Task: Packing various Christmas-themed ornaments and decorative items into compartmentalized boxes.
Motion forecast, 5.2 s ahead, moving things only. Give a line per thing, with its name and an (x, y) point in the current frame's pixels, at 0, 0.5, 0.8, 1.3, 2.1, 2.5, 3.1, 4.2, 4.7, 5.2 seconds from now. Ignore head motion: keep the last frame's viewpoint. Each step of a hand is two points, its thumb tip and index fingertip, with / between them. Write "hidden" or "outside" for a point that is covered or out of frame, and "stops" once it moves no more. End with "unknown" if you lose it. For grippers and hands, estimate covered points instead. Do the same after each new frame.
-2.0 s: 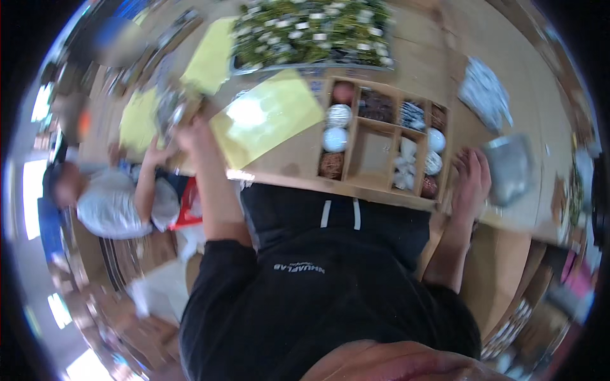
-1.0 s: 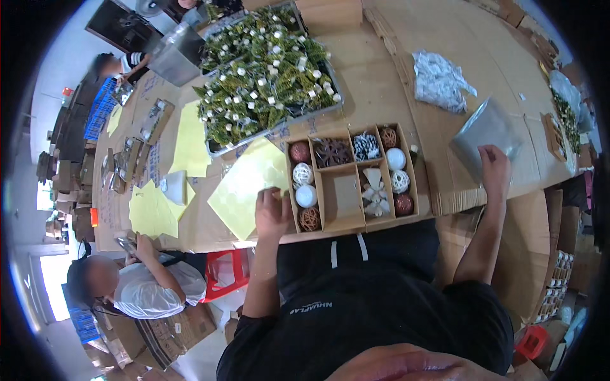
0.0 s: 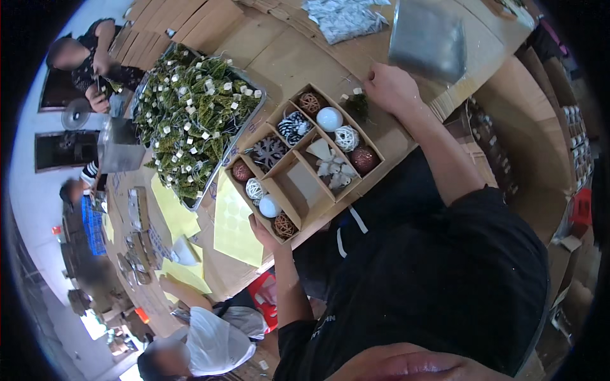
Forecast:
pair of mini Christmas trees: (356, 104) (360, 80) (336, 100) (239, 182) (276, 191) (263, 202) (270, 225) (298, 191) stops
left hand: (277, 212)/(263, 206) (257, 218)/(252, 211) (296, 226)/(226, 189) (268, 160)/(244, 131) (289, 174)/(242, 139) (286, 181)/(255, 144) (219, 197)/(253, 202) (322, 210)/(271, 190) (329, 212)/(311, 188) (246, 206)/(243, 206)
right hand: (360, 87)/(371, 87) (360, 95)/(365, 74) (347, 116)/(316, 69) (289, 171)/(271, 130) (288, 169)/(277, 158) (289, 179)/(286, 170) (296, 213)/(295, 206) (279, 160)/(276, 157) (304, 171)/(288, 167) (229, 126)/(233, 116)

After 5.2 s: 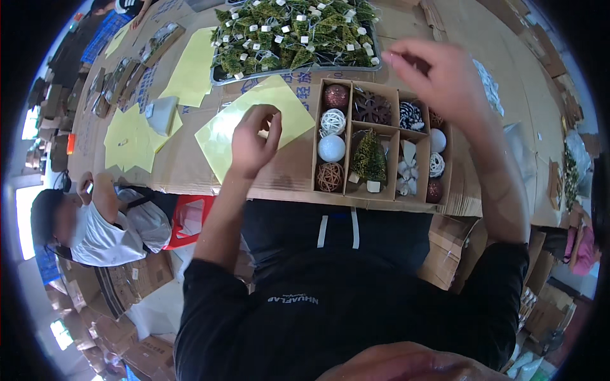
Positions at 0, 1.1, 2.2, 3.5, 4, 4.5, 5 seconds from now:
pair of mini Christmas trees: hidden (349, 1) (395, 3) outside (386, 12) (457, 87) (430, 153)
left hand: (279, 123)/(275, 121) (280, 120)/(275, 126) (277, 122)/(271, 128) (277, 120)/(271, 125) (273, 117)/(267, 123) (267, 83)/(263, 84) (428, 156)/(437, 148)
right hand: (389, 58)/(393, 56) outside outside outside outside/(403, 1) (494, 38)/(471, 12) (502, 107)/(489, 57)

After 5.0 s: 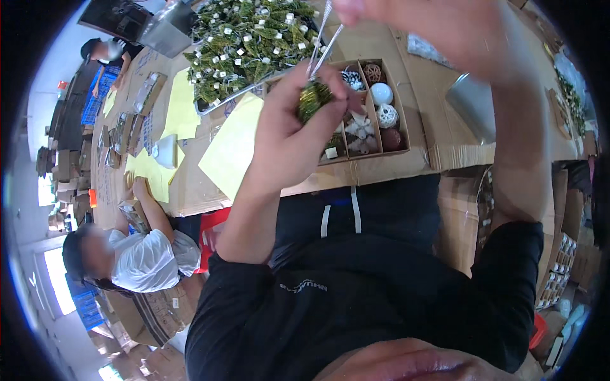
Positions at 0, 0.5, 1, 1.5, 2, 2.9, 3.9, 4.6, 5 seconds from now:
pair of mini Christmas trees: (314, 100) (296, 134) hidden hidden hidden (322, 118) (316, 121) (321, 128) (323, 127)
white desiccant packet: hidden hidden hidden hidden hidden (438, 48) (339, 120) (342, 127) hidden
left hand: (336, 107)/(335, 94) (311, 116)/(310, 86) (317, 182)/(357, 146) (314, 162)/(356, 126) (300, 195)/(339, 132) (310, 173)/(328, 136) (308, 172)/(327, 136) (307, 171)/(329, 131) (307, 170)/(329, 130)
right hand: (333, 25)/outside (338, 169)/(331, 142) (332, 183)/(322, 200) (323, 167)/(314, 185) (335, 180)/(317, 166) (427, 40)/(438, 42) (337, 100)/(346, 97) (326, 107)/(324, 94) (323, 112)/(321, 95)

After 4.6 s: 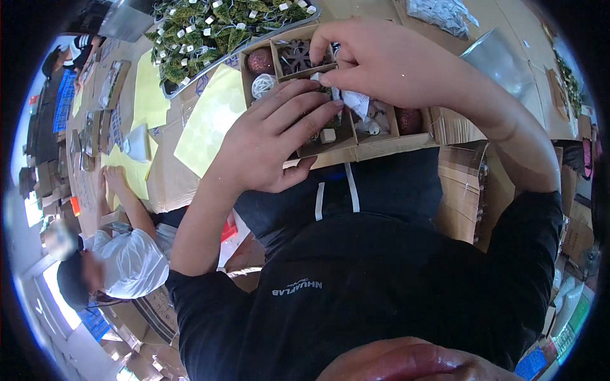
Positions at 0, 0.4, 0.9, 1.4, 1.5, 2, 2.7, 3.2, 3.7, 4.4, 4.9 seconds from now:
cardboard ornament box with red and white balls: (335, 95) (335, 95) (335, 95) (335, 95) (335, 95) (335, 95) (335, 95) (333, 85) (238, 57) (134, 139) (134, 139)
pair of mini Christmas trees: (327, 130) (327, 130) (327, 130) (327, 130) (327, 130) (327, 130) (327, 130) (327, 130) (209, 106) hidden hidden
pair of mini Christmas trees: (324, 100) (325, 99) (320, 105) (312, 98) (312, 98) (312, 98) (312, 98) (312, 98) (204, 83) hidden hidden
white desiccant packet: (354, 101) hidden hidden hidden hidden (339, 100) (339, 100) (339, 100) hidden hidden hidden
clear plastic lid: hidden hidden (490, 77) (498, 74) (504, 75) (370, 58) (332, 80) (333, 85) (238, 56) (134, 139) (134, 139)
left hand: (307, 153)/(335, 105) (307, 151)/(335, 103) (308, 158)/(332, 109) (310, 160)/(334, 100) (302, 153)/(315, 93) (163, 48)/(174, 13) (241, 83)/(198, 57) (255, 97)/(254, 104) (153, 118)/(168, 102) (164, 150)/(157, 157) (244, 129)/(237, 132)
right hand: (331, 74)/(328, 58) (328, 82)/(324, 60) (453, 3)/(464, 3) (498, 86)/(497, 85) (511, 75)/(510, 76) (509, 29)/(474, 7) (424, 71)/(417, 52) (411, 76)/(410, 67) (439, 52)/(420, 43) (447, 72)/(439, 72) (347, 9)/(363, 10)

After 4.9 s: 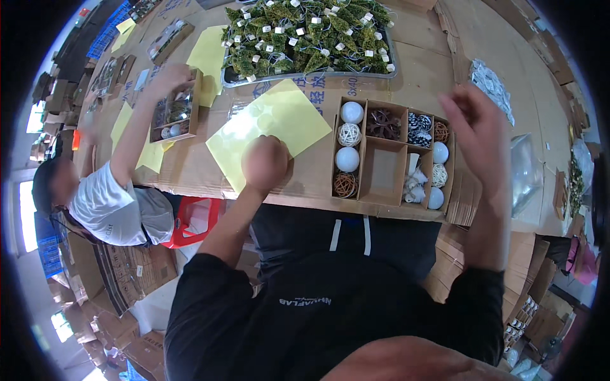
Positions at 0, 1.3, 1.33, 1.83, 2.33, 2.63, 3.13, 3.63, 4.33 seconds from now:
pair of mini Christmas trees: hidden hidden hidden outside (497, 120) (517, 110) (469, 103) (440, 142) (393, 217)
left hand: (285, 148)/(277, 148) (285, 150)/(278, 151) (285, 150)/(278, 150) (281, 152)/(275, 154) (279, 147)/(274, 149) (268, 151)/(263, 153) (276, 146)/(270, 147) (366, 139)/(343, 92) (417, 248)/(434, 214)
right hand: (440, 99)/(447, 102) (405, 17)/(410, 23) (394, 23)/(402, 31) outside unknown

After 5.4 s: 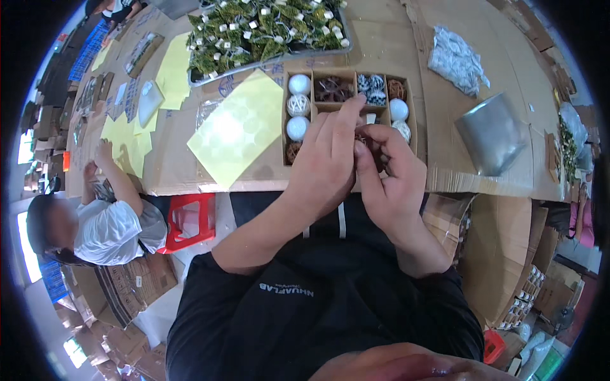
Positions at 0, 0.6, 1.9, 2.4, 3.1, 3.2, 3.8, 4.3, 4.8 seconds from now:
pair of mini Christmas trees: hidden (336, 125) (338, 142) (338, 142) (338, 142) (338, 142) (338, 142) (338, 142) hidden
pair of mini Christmas trees: hidden hidden outside (453, 34) (398, 62) (394, 88) (354, 118) (355, 135) (323, 138)
left hand: (352, 144)/(359, 98) (350, 185)/(353, 143) (250, 125)/(247, 123) (252, 120)/(250, 119) (360, 75)/(369, 78) (352, 84)/(366, 86) (315, 89)/(326, 88) (334, 93)/(336, 80) (346, 140)/(349, 127)
right hand: (356, 148)/(361, 133) (346, 118)/(344, 114) outside outside (504, 40)/(487, 4) (421, 85)/(419, 38) (368, 118)/(367, 82) (382, 77)/(362, 76) (409, 167)/(403, 154)

